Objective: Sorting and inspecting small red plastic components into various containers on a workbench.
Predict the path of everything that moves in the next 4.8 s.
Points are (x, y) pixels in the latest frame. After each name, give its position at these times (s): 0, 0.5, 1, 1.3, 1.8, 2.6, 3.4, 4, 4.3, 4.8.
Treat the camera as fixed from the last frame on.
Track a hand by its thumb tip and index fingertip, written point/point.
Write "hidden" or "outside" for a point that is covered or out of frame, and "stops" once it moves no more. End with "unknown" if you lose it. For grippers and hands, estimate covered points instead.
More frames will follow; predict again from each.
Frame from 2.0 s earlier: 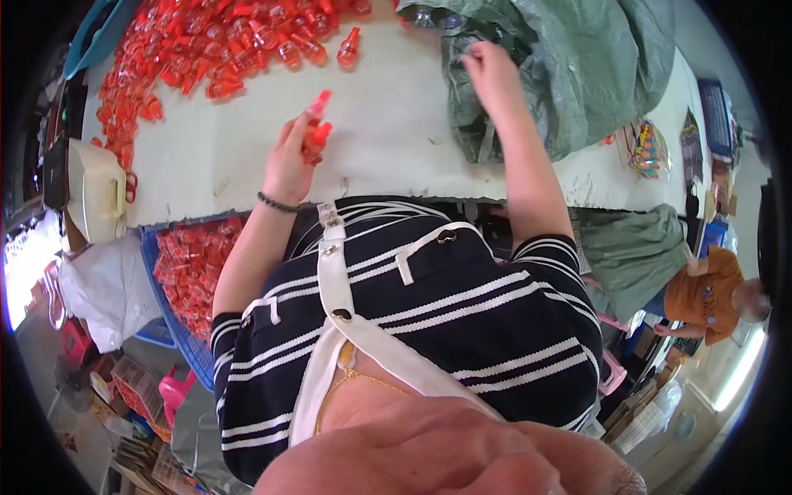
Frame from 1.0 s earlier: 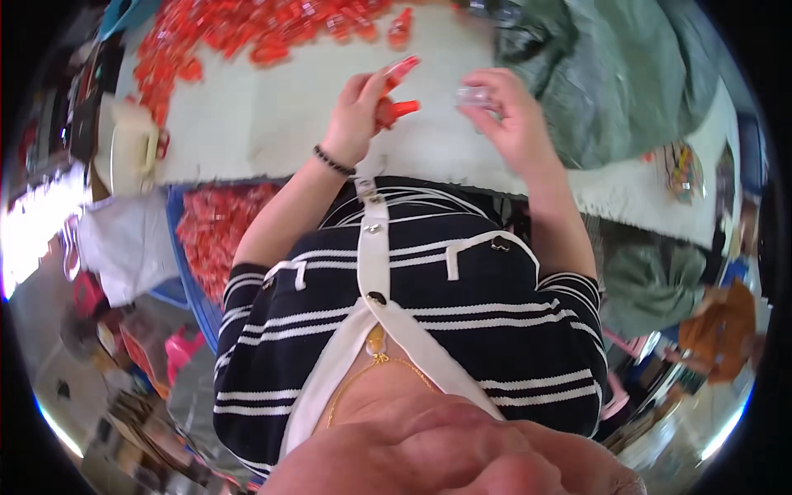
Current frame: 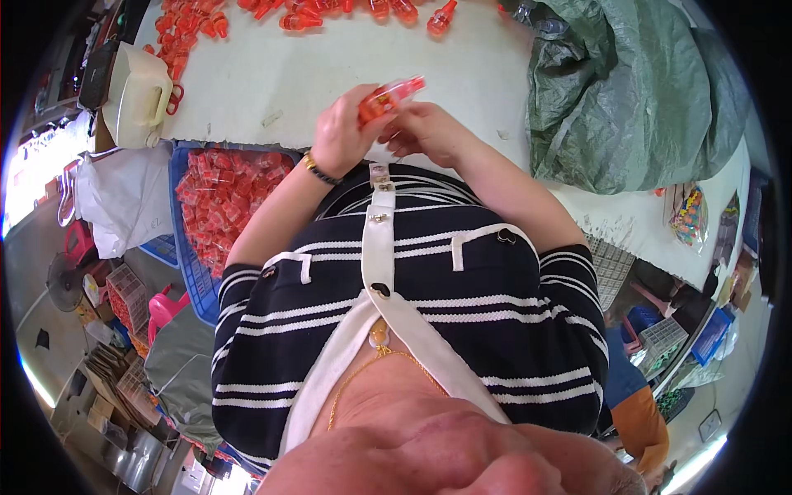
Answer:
small red bottle: (441, 19) (441, 19) (439, 58) (391, 92) (392, 100) (385, 113) (303, 97) (326, 88) (324, 91) (337, 133)
small red bottle: (299, 21) (299, 21) (308, 26) (389, 66) (404, 70) (400, 87) (289, 77) (297, 60) (303, 59) (309, 106)
clear plastic cap: hidden hidden hidden hidden hidden (431, 82) (295, 65) (305, 44) (313, 41) (319, 88)
left hand: (383, 115)/(372, 88) (211, 186)/(201, 168) (300, 33)/(302, 16) (376, 66)/(391, 65) (381, 72)/(396, 71) (385, 81)/(400, 88) (280, 87)/(295, 81) (296, 65)/(298, 67) (310, 67)/(298, 65) (321, 119)/(298, 104)
right hand: (388, 109)/(379, 126) (467, 20)/outside (450, 60)/(453, 53) (400, 89)/(404, 79) (515, 4)/(535, 4) (420, 98)/(417, 72) (326, 28)/(319, 11) (337, 99)/(329, 74) (331, 101)/(328, 77) (333, 113)/(338, 128)

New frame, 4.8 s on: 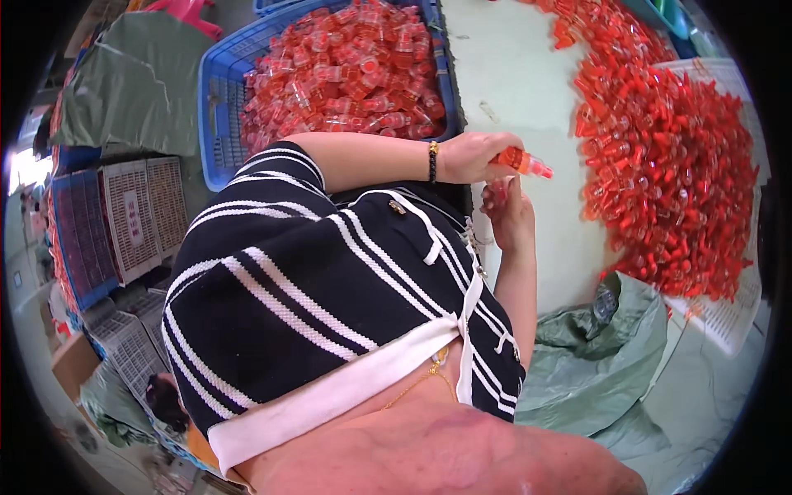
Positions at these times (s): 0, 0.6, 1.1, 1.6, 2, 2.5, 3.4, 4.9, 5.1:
green woven sack: (592, 365) (592, 365) (592, 365) (592, 365) (566, 363) (577, 381) (586, 380) stops
small red bottle: (497, 188) (463, 140) hidden hidden hidden hidden hidden hidden hidden
small red bottle: (521, 161) (476, 110) hidden hidden hidden hidden hidden hidden hidden
clear plastic cap: (537, 167) (496, 113) hidden hidden hidden hidden hidden hidden hidden
small red bottle: hidden hidden hidden hidden hidden hidden hidden (534, 258) (508, 267)
left hand: (507, 170)/(518, 147) (471, 120)/(471, 98) (395, 45)/(391, 18) (508, 220)/(534, 217) (490, 302)/(525, 311) unknown
right hand: (510, 176)/(492, 179) (496, 170)/(487, 161) (545, 456)/outside (566, 412)/(570, 430) (525, 415)/(527, 411) (581, 445)/(585, 444) (594, 251)/(620, 255) (526, 256)/(540, 257) (504, 263)/(514, 262)

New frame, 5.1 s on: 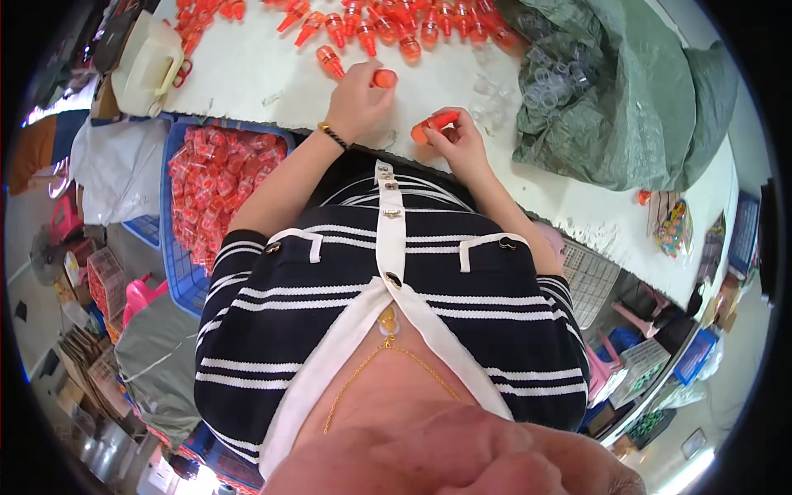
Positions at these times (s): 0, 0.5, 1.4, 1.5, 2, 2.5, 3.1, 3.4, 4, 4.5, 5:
small red bottle: (384, 79) (400, 98) (406, 97) (408, 99) (403, 116) (380, 77) (383, 75) (392, 105) hidden hidden hidden
small red bottle: (433, 126) (387, 119) (398, 126) (400, 128) (400, 137) (392, 103) (398, 104) (397, 132) hidden hidden hidden
clear plastic cap: hidden hidden (419, 94) (420, 97) (423, 119) (395, 71) (400, 67) (411, 95) hidden hidden hidden
clear plastic cap: hidden hidden hidden hidden hidden (448, 94) (412, 103) hidden hidden hidden hidden
small red bottle: (330, 62) (330, 62) (330, 62) (330, 62) (330, 62) (330, 62) (330, 62) (330, 62) (330, 62) (356, 71) (387, 79)
small red bottle: hidden hidden hidden hidden hidden hidden hidden hidden (410, 43) (399, 78) (377, 110)
left hand: (389, 87)/(384, 66) (385, 93)/(400, 95) (389, 83)/(409, 99) (394, 86)/(408, 100) (406, 115)/(402, 105) (378, 77)/(386, 83) (389, 80)/(378, 77) (390, 116)/(378, 89) (222, 147)/(218, 127) (354, 74)/(357, 62) (372, 85)/(392, 84)
right hand: (425, 130)/(433, 117) (418, 114)/(427, 93) (419, 105)/(413, 82) (417, 108)/(415, 87) (427, 111)/(419, 120) (430, 107)/(442, 84) (401, 114)/(405, 94) (401, 112)/(390, 129) (410, 55)/(423, 40) (400, 95)/(407, 85) (482, 114)/(499, 98)

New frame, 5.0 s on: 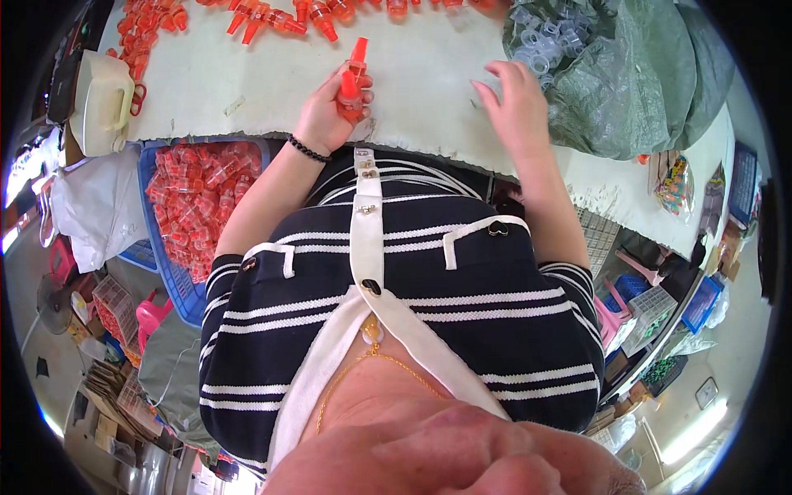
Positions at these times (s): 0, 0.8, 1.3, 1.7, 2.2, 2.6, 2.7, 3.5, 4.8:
small red bottle: (356, 62) (385, 86) (400, 115) (365, 64) (369, 60) (375, 66) (370, 80) hidden hidden
small red bottle: (350, 97) (367, 111) (382, 127) (359, 90) (377, 96) (375, 103) hidden hidden hidden
clear plastic cap: hidden (407, 83) (416, 113) (379, 56) (389, 55) (395, 54) (390, 67) hidden hidden
clear plastic cap: hidden hidden hidden (499, 70) (392, 93) hidden hidden hidden hidden
small red bottle: hidden hidden hidden hidden hidden hidden hidden (400, 0) (360, 94)
left hand: (340, 70)/(363, 65) (372, 81)/(383, 85) (389, 118)/(403, 100) (348, 63)/(361, 67) (368, 61)/(360, 60) (371, 82)/(360, 57) (369, 94)/(356, 67) (244, 77)/(243, 50) (352, 67)/(370, 63)
right hand: (468, 88)/(485, 68) (406, 96)/(401, 68) (419, 101)/(410, 113) (490, 73)/(512, 58) (389, 106)/(388, 81) (378, 91)/(374, 97) (373, 97)/(366, 105) (392, 1)/outside (511, 40)/(529, 25)

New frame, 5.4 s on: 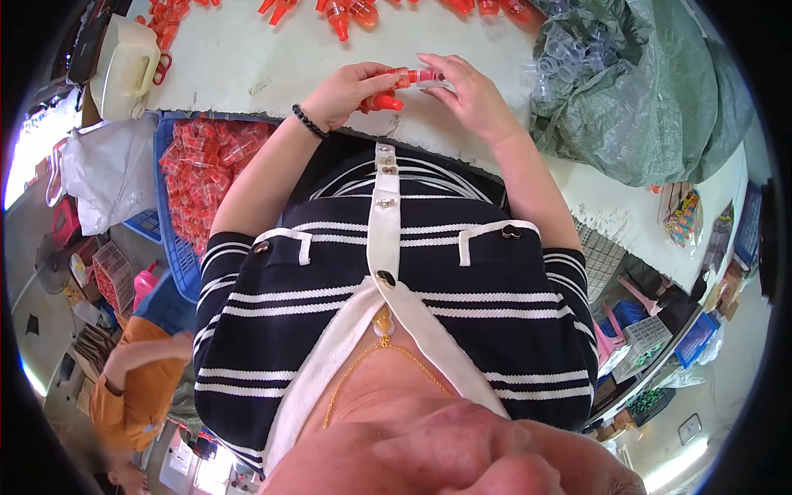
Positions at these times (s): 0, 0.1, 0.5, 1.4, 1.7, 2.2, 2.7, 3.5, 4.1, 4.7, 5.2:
small red bottle: (407, 78) (407, 83) (404, 80) (385, 50) (392, 48) (388, 49) hidden hidden hidden hidden hidden
small red bottle: (380, 101) (378, 105) (389, 112) (389, 77) (393, 79) (396, 80) hidden hidden hidden hidden hidden
clear plastic cap: (429, 78) (427, 80) (425, 80) (399, 39) (407, 41) (407, 36) hidden hidden hidden hidden hidden
clear plastic cap: hidden hidden hidden (467, 54) (411, 78) (410, 80) hidden hidden hidden hidden hidden
small red bottle: hidden hidden hidden hidden hidden hidden (341, 20) (357, 35) (401, 59) (425, 87) (419, 93)
small red bottle: hidden hidden hidden hidden hidden hidden hidden (443, 9) (395, 88) (397, 110) (407, 113)
left hand: (392, 71)/(401, 78) (388, 77)/(398, 85) (406, 84)/(398, 75) (381, 49)/(387, 58) (386, 48)/(390, 57) (390, 62)/(376, 45) (197, 171)/(185, 156) (358, 44)/(354, 23) (384, 64)/(400, 63) (406, 75)/(418, 81) (421, 96)/(422, 74)
right hand: (434, 89)/(424, 60) (427, 91)/(420, 65) (421, 90)/(416, 75) (440, 66)/(462, 45) (399, 101)/(409, 71) (397, 88)/(397, 77) (463, 17)/(458, 1) (449, 20)/(441, 10) (492, 96)/(505, 76) (439, 99)/(442, 70) (438, 101)/(434, 88)

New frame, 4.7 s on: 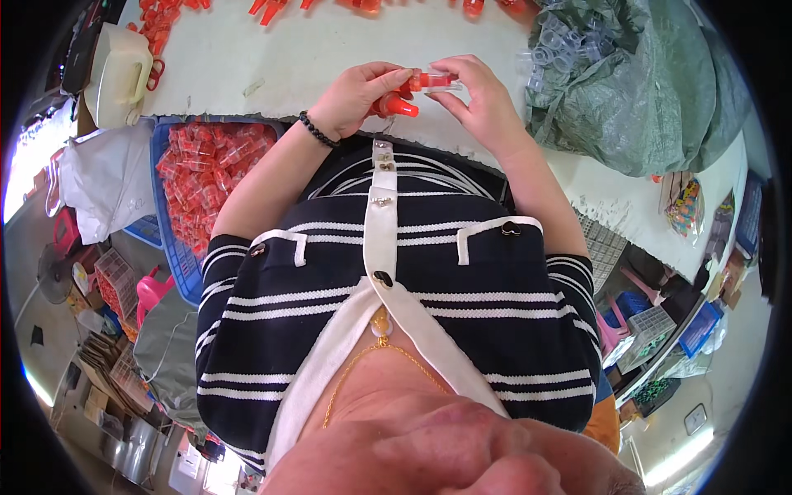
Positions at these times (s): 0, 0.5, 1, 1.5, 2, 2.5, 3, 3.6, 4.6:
small red bottle: (420, 82) (413, 89) (403, 57) (394, 47) (394, 42) (288, 77) hidden hidden hidden
small red bottle: (392, 106) (402, 109) (398, 81) (401, 84) (411, 83) (297, 118) hidden hidden hidden
clear plastic cap: (441, 80) (434, 91) (415, 48) (407, 37) (412, 29) (310, 65) hidden hidden hidden
clear plastic cap: hidden hidden (529, 66) (422, 83) (429, 85) hidden hidden hidden hidden
small red bottle: hidden hidden hidden hidden hidden hidden hidden (346, 70) (418, 64)
small red bottle: hidden hidden hidden hidden hidden hidden outside (422, 50) (401, 89)
left hand: (400, 70)/(413, 77) (415, 91)/(416, 69) (386, 52)/(400, 61) (388, 48)/(388, 56) (400, 57)/(382, 45) (292, 90)/(284, 77) (229, 83)/(218, 62) (343, 57)/(350, 34) (391, 52)/(406, 64)
right hand: (433, 93)/(435, 64) (433, 95)/(429, 83) (526, 75)/(541, 65) (417, 96)/(415, 66) (406, 96)/(410, 69) (421, 51)/(429, 29) (468, 1)/outside (422, 58)/(428, 33) (438, 76)/(435, 49)

